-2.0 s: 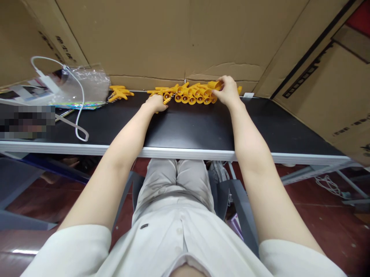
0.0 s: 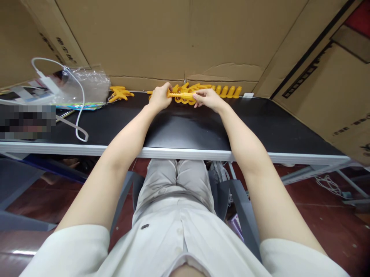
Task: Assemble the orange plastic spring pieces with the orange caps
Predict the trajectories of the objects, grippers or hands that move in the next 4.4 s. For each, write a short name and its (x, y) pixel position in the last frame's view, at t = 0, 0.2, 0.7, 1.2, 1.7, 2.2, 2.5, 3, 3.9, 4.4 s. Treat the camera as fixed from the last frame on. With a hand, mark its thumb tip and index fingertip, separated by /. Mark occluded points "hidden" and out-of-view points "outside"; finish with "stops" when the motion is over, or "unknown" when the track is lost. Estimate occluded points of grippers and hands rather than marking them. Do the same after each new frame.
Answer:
orange plastic cap: (187, 96) (188, 96) (189, 93) (187, 95) (188, 95) (188, 93) (188, 96) (188, 96) (190, 97) (196, 89)
left hand: (169, 100)/(172, 90) (170, 101)/(173, 91) (172, 98)/(173, 88) (172, 99)/(173, 90) (171, 99)/(173, 90) (172, 99)/(172, 91) (171, 100)/(172, 91) (172, 100)/(174, 90) (173, 98)/(178, 88) (179, 101)/(179, 82)
right hand: (184, 95)/(191, 98) (185, 86)/(194, 94) (189, 79)/(191, 97) (184, 86)/(193, 97) (186, 83)/(193, 97) (185, 101)/(189, 88) (186, 103)/(190, 94) (185, 104)/(194, 97) (188, 95)/(197, 98) (195, 76)/(199, 88)

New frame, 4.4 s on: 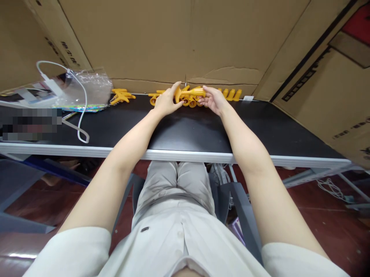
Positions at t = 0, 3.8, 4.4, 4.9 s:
orange T-handle with metal spiral: hidden hidden (125, 94) (130, 74)
left hand: (180, 103)/(180, 85) (165, 102)/(160, 91) (126, 100)/(119, 95) (130, 82)/(127, 70)
right hand: (196, 80)/(200, 91) (224, 102)/(229, 97) (223, 102)/(228, 98) (221, 107)/(229, 99)

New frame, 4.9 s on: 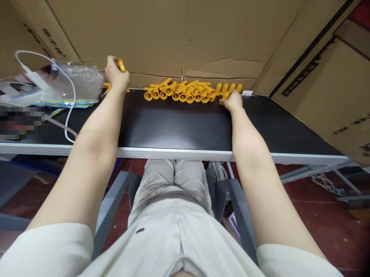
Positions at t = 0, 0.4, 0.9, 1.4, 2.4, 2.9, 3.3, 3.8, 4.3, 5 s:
orange T-handle with metal spiral: (121, 66) (145, 74) (157, 80) (166, 90) stops
orange plastic cap: (223, 100) (224, 96) (202, 83) (193, 93) (188, 91) (188, 93) (188, 93) (185, 90) (187, 93) (186, 93)
left hand: (122, 75)/(118, 62) (148, 79)/(145, 71) (158, 75)/(157, 75) (171, 84)/(166, 82) (172, 99)/(172, 85) (169, 99)/(168, 91) (167, 100)/(166, 91) (167, 98)/(166, 92) (166, 98)/(166, 92) (170, 96)/(166, 92)
right hand: (219, 102)/(227, 94) (219, 102)/(225, 95) (198, 89)/(199, 82) (190, 99)/(191, 92) (184, 98)/(186, 86) (184, 96)/(191, 92) (182, 80)/(191, 95) (182, 89)/(191, 91) (186, 78)/(190, 97) (189, 74)/(189, 98)

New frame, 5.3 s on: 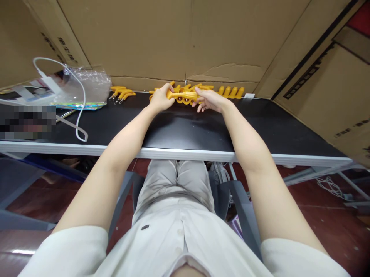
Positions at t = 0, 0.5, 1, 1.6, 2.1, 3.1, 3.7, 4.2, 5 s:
orange T-handle with metal spiral: (172, 95) (173, 95) (172, 94) (172, 95) (173, 95) (203, 71) (193, 87) (193, 87) hidden
orange plastic cap: (190, 95) (190, 95) (190, 94) (190, 94) (190, 94) (214, 77) (203, 88) stops
left hand: (178, 97)/(172, 94) (177, 99)/(172, 95) (179, 99)/(171, 94) (176, 101)/(171, 95) (177, 101)/(172, 94) (174, 102)/(175, 86) (174, 103)/(177, 92) (175, 104)/(177, 105) (165, 94)/(166, 93)
right hand: (189, 86)/(193, 99) (190, 79)/(192, 98) (189, 97)/(193, 92) (190, 95)/(193, 94) (189, 92)/(194, 94) (202, 79)/(209, 69) (208, 90)/(209, 77) (222, 104)/(219, 100) (218, 95)/(215, 99)

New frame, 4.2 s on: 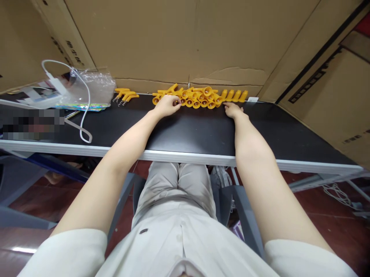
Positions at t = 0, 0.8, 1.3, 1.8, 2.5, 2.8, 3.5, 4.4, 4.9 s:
orange T-handle with metal spiral: (131, 96) (131, 96) (131, 96) (129, 98) (143, 84) (159, 99) (163, 97) (171, 101) (171, 100)
orange plastic cap: (230, 95) (230, 95) (229, 100) (229, 103) (228, 105) (228, 105) (232, 96) (220, 87) (202, 95)
left hand: (178, 106)/(180, 107) (168, 96)/(169, 95) (142, 106)/(128, 98) (148, 104)/(146, 99) (145, 75)/(146, 84) (160, 83)/(157, 90) (167, 98)/(166, 100) (170, 105)/(172, 99) (170, 104)/(172, 98)
right hand: (225, 107)/(222, 103) (221, 98)/(218, 102) (228, 110)/(224, 105) (228, 113)/(223, 105) (228, 113)/(224, 104) (228, 114)/(224, 104) (230, 105)/(227, 100) (213, 89)/(216, 83) (202, 95)/(207, 91)

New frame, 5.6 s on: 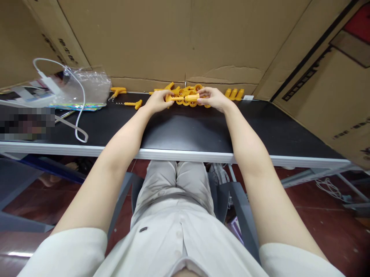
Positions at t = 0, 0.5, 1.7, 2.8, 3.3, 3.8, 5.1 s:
right hand: (191, 103)/(197, 96) (188, 89)/(196, 96) (192, 83)/(193, 100) (190, 84)/(193, 99) (189, 99)/(195, 96) (189, 97)/(195, 96) (190, 84)/(195, 98)

